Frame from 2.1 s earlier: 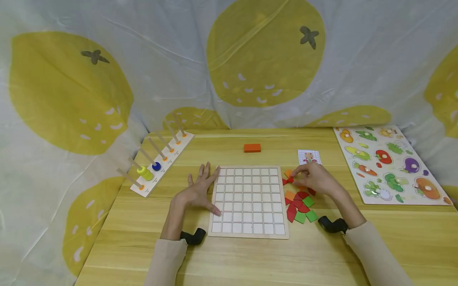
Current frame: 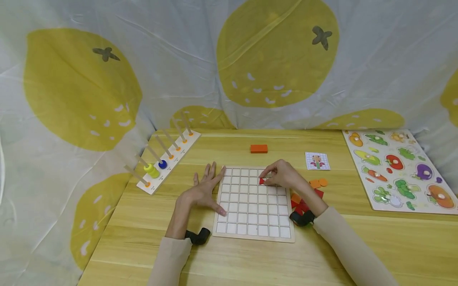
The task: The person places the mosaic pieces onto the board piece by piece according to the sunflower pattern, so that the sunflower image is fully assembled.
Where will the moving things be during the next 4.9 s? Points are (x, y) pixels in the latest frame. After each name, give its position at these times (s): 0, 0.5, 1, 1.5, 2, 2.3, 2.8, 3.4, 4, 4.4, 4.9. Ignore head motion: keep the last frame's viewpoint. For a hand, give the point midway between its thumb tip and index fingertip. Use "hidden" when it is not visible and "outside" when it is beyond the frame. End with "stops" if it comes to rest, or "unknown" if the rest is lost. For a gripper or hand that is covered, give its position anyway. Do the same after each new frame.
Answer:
orange square tile: hidden hidden hidden hidden hidden (306, 188) (306, 187) (304, 185) (294, 181) (268, 180) (255, 180)
right hand: (258, 182) (257, 182) (256, 182) (257, 181) (284, 181) (298, 186) (302, 190) (302, 188) (293, 184) (265, 182) (252, 181)

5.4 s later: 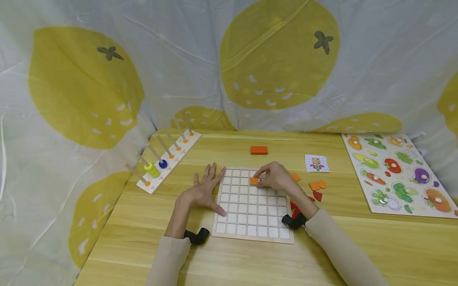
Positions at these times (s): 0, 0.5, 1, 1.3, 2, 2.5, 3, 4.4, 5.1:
right hand: (250, 183) (248, 182) (273, 177) (289, 179) (289, 183) stops

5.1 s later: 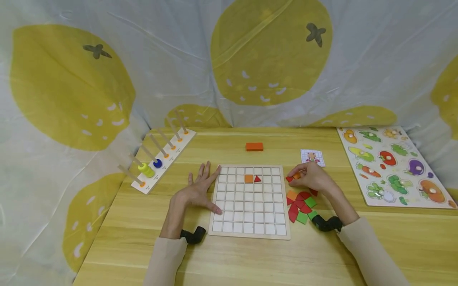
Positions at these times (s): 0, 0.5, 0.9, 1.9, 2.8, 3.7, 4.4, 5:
red triangle tile: (289, 179) (288, 179) (277, 176) (240, 180) stops
right hand: (285, 182) (285, 182) (272, 178) (236, 181) (238, 177) (294, 178) (294, 182) (287, 182)

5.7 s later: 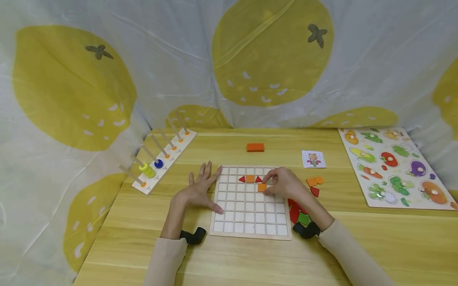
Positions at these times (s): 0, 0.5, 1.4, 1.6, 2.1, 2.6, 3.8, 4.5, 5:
orange round tile: (319, 180) (319, 180) (319, 180) (319, 180) (319, 180) (318, 179) (252, 187) stops
right hand: (259, 190) (258, 189) (260, 185) (280, 178) (315, 180) (314, 181) (248, 189) (245, 190) (268, 178)

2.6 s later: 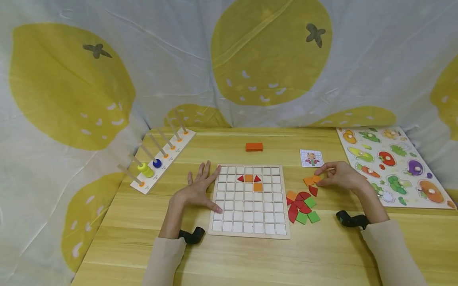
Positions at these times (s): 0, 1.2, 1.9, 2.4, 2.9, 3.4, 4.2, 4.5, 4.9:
orange round tile: (316, 179) (251, 186) stops
red triangle tile: (299, 198) (299, 198) (299, 198) (299, 198) (299, 198) (300, 194) (297, 188) (298, 187) (296, 182)
right hand: (312, 181) (247, 189) (243, 189) (266, 178) (297, 192) (295, 193) (292, 189) (292, 188) (290, 186)

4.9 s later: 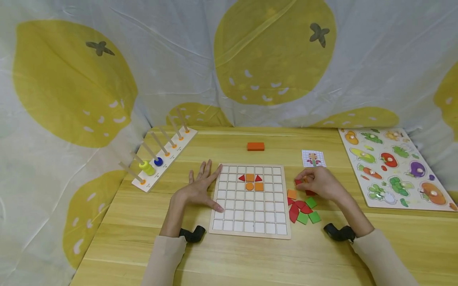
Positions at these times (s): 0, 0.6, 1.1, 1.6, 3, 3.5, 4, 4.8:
red triangle tile: (298, 182) (260, 195) stops
right hand: (291, 186) (255, 198) (255, 197) (253, 197) (299, 184) (305, 182) (302, 183) (305, 186)

